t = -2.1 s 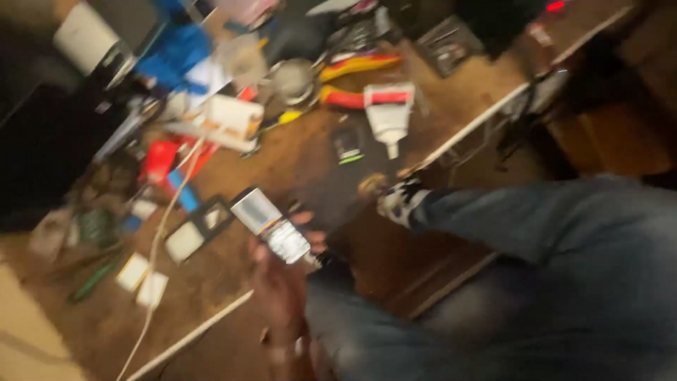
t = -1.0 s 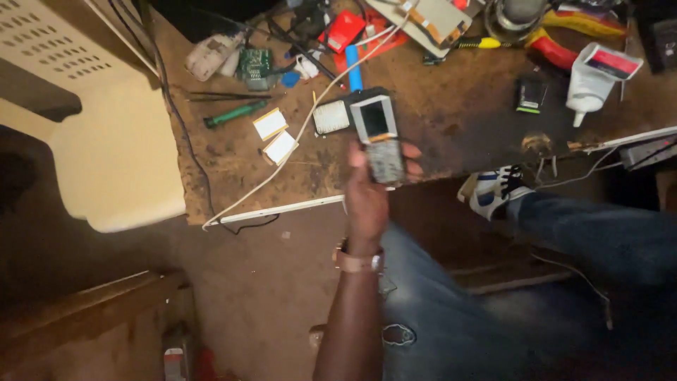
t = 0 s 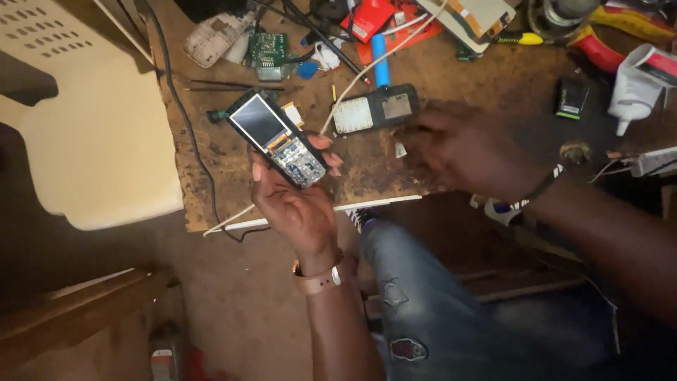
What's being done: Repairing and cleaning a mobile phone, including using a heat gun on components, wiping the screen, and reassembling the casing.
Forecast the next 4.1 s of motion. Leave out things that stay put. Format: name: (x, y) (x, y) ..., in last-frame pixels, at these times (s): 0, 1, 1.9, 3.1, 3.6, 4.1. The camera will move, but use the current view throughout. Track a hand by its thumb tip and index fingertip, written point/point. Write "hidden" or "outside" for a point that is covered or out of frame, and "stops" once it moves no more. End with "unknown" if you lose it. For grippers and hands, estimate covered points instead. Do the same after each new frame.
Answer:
phone body with screen and circuit board: (277, 140) (310, 132) (353, 148) stops
black phone front casing with keypad: (374, 110) (387, 112) (482, 154) (447, 176) (438, 166) (455, 181)
left hand: (257, 164)/(289, 143) (290, 148)/(299, 118) (353, 144)/(353, 142) (485, 160)/(471, 121) (445, 155)/(459, 125) (443, 159)/(482, 150)
right hand: (414, 160)/(391, 134) (436, 122)/(404, 90) (548, 168)/(544, 124) unknown

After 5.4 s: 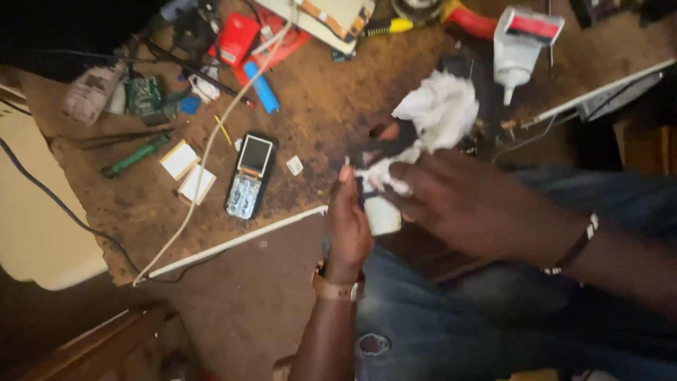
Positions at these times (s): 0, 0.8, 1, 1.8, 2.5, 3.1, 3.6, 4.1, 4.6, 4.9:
black phone front casing with keypad: (377, 199) (378, 188) (379, 188) (386, 189) (384, 187) (364, 179) (357, 173) (479, 174) (548, 140) (547, 146)
crumpled white cloth: (432, 122) (444, 109) (443, 120) (423, 133) (450, 146) (445, 192) hidden hidden hidden hidden
left hand: (356, 203)/(347, 169) (347, 177)/(392, 150) (350, 175)/(394, 140) (358, 191)/(399, 158) (358, 172)/(391, 150) (330, 169)/(367, 148) (349, 164)/(355, 137) (311, 174)/(312, 158) (266, 195)/(235, 179) (284, 192)/(246, 179)
right hand: (408, 206)/(383, 183) (473, 116)/(447, 107) (438, 152)/(441, 123) (398, 210)/(397, 203) (393, 198)/(385, 187) (450, 194)/(447, 181) (569, 106)/(533, 67) (470, 197)/(443, 170) (549, 166)/(508, 114) (555, 165)/(501, 124)

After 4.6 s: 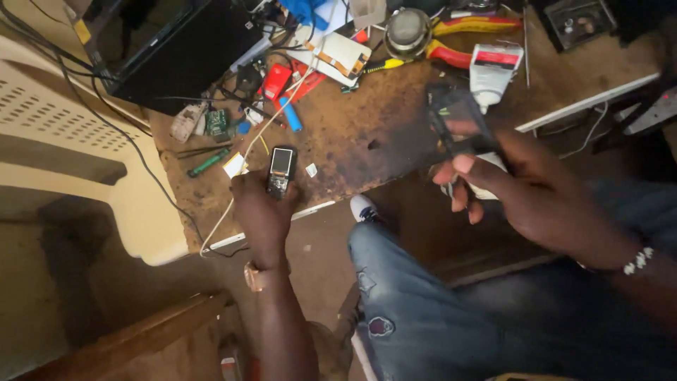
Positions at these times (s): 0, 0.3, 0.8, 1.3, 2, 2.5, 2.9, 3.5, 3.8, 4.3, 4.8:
phone body with screen and circuit board: (279, 176) (274, 178) (394, 173) (396, 170) (396, 174) (410, 186) (407, 184) (400, 187) (398, 184) (407, 186) (412, 181)
black phone front casing with keypad: (468, 143) (463, 147) (436, 150) (401, 168) (396, 171) (411, 185) (408, 183) (399, 185) (397, 182) (405, 183) (412, 178)
left hand: (291, 189)/(270, 176) (302, 186)/(276, 176) (402, 179)/(384, 157) (368, 191)/(387, 161) (363, 189)/(386, 160) (398, 194)/(405, 159) (387, 189)/(395, 155) (368, 183)/(394, 155) (376, 194)/(376, 160) (383, 196)/(394, 179) (378, 197)/(403, 168)
right hand: (461, 160)/(445, 125) (458, 158)/(438, 132) (426, 169)/(423, 132) (398, 191)/(403, 143) (393, 207)/(411, 147) (417, 155)/(410, 143) (423, 166)/(420, 160) (417, 199)/(396, 180) (423, 195)/(403, 173) (424, 196)/(402, 173) (431, 190)/(416, 170)

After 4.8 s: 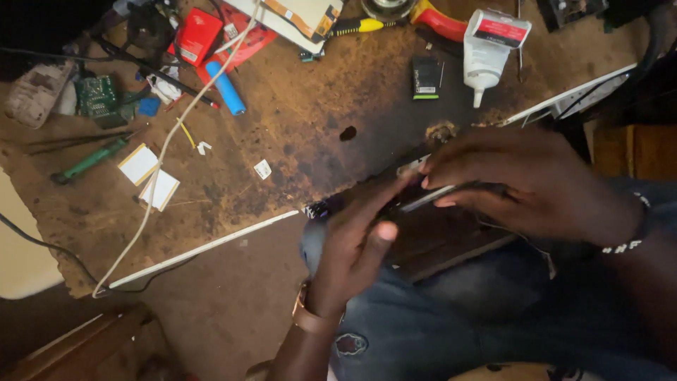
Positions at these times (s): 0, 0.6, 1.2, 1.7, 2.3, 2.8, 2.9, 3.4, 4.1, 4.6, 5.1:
phone body with screen and circuit board: (425, 198) (365, 206) (374, 205) (374, 206) (372, 208) (373, 209) (373, 209) (380, 212) (375, 221) (385, 207) (399, 199)
black phone front casing with keypad: (425, 195) hidden hidden hidden hidden hidden hidden hidden hidden hidden (396, 195)
left hand: (389, 228)/(407, 179) (392, 238)/(374, 184) (388, 238)/(372, 164) (390, 242)/(369, 164) (392, 241)/(371, 167) (390, 243)/(371, 170) (391, 244)/(373, 171) (405, 228)/(372, 181) (379, 242)/(364, 192) (406, 230)/(383, 180) (384, 214)/(386, 189)
right hand: (444, 207)/(428, 183) (414, 239)/(413, 174) (424, 233)/(406, 168) (424, 234)/(407, 169) (419, 236)/(401, 171) (421, 235)/(399, 171) (421, 235)/(400, 170) (406, 259)/(400, 199) (385, 273)/(382, 236) (430, 173)/(420, 167) (424, 194)/(416, 176)

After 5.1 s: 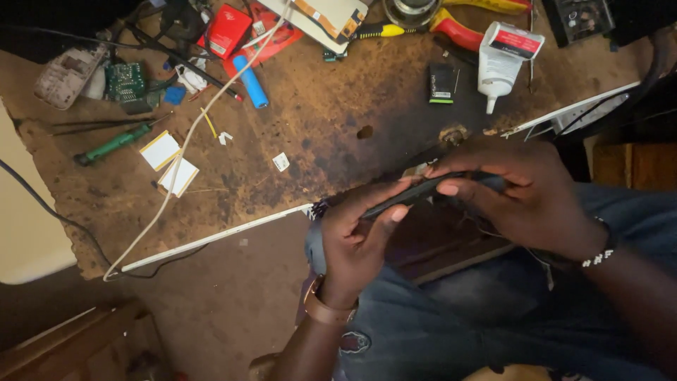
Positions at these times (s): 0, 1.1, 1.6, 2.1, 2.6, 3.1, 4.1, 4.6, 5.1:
phone body with screen and circuit board: (415, 193) (413, 183) (410, 186) (404, 182) (387, 205) (368, 186) (358, 196) (374, 200) (376, 202)
black phone front casing with keypad: (413, 188) hidden (410, 189) (404, 182) (387, 205) (366, 187) hidden hidden hidden
black phone battery with green stripe: (442, 84) (442, 84) (442, 84) (442, 84) (442, 84) (442, 84) (441, 182) (389, 222) (379, 225)
left hand: (401, 206)/(403, 183) (360, 186)/(382, 168) (393, 201)/(396, 182) (356, 186)/(380, 185) (355, 185)/(378, 190) (414, 209)/(326, 150) (340, 196)/(367, 172) (353, 199)/(377, 153) (352, 196)/(377, 151)
right hand: (439, 189)/(432, 172) (444, 195)/(420, 155) (435, 200)/(419, 169) (434, 180)/(415, 189) (415, 220)/(397, 197) (401, 240)/(391, 196) (455, 161)/(427, 162) (398, 226)/(384, 208) (392, 232)/(372, 212)

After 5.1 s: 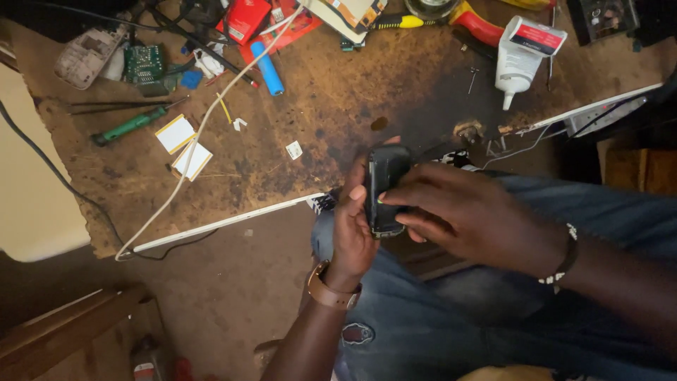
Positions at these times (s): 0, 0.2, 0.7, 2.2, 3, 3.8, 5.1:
phone body with screen and circuit board: (389, 192) (381, 190) (387, 175) (381, 182) (383, 181) (383, 182) (341, 162)
black phone front casing with keypad: hidden hidden (383, 177) (381, 182) (383, 181) (383, 182) (341, 162)
left hand: (366, 184)/(392, 142) (357, 185)/(380, 137) (356, 177)/(342, 117) (348, 179)/(418, 147) (351, 179)/(420, 173) (346, 178)/(418, 173) (304, 168)/(374, 156)
right hand: (404, 223)/(384, 202) (396, 222)/(379, 190) (403, 214)/(394, 163) (398, 205)/(390, 233) (411, 196)/(409, 229) (413, 197)/(407, 232) (411, 222)/(411, 149)

